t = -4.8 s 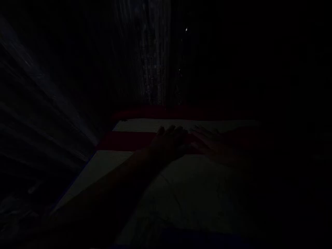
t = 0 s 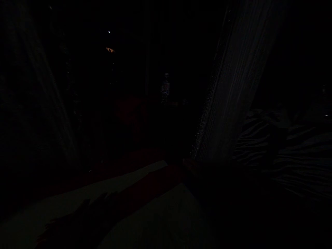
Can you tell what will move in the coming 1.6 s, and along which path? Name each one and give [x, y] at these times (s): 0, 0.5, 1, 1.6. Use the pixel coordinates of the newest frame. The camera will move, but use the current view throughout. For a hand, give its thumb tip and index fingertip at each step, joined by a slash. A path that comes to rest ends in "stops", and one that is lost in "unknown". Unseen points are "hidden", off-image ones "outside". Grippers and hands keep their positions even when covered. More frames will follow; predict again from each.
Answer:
red fringed scarf: [152, 186] [156, 183] [161, 179] [164, 181]

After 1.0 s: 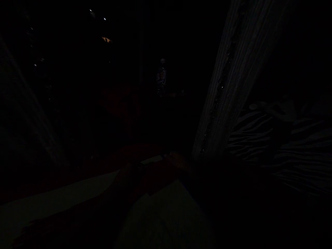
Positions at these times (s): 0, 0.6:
left hand: [143, 169]/[142, 171] [168, 181]/[167, 165]
right hand: [165, 155]/[169, 160] [167, 155]/[164, 152]

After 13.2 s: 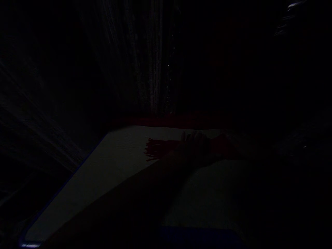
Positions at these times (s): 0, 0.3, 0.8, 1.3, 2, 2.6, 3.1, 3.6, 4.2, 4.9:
red fringed scarf: [213, 147] [209, 148] [204, 149] [194, 151] [191, 151] stops
left hand: [216, 157]/[205, 141] [192, 154]/[192, 139] [186, 153]/[185, 140] [163, 143]/[166, 134] [182, 154]/[180, 142] [177, 153]/[175, 142] stops

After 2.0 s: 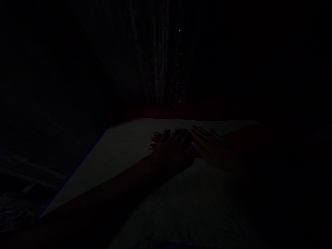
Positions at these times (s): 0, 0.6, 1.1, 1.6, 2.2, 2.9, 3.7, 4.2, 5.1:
left hand: [194, 148]/[191, 134] [188, 146]/[185, 133] [186, 146]/[184, 133] [186, 147]/[185, 134] [186, 147]/[184, 132] [187, 147]/[185, 133] [196, 149]/[194, 134] [202, 157]/[203, 154] [197, 155]/[204, 146]
right hand: [196, 147]/[189, 135] [193, 145]/[189, 132] [192, 149]/[187, 133] [188, 149]/[185, 133] [191, 146]/[187, 131] [192, 145]/[188, 131] [199, 139]/[193, 128] [199, 135]/[190, 130] [199, 140]/[192, 131]

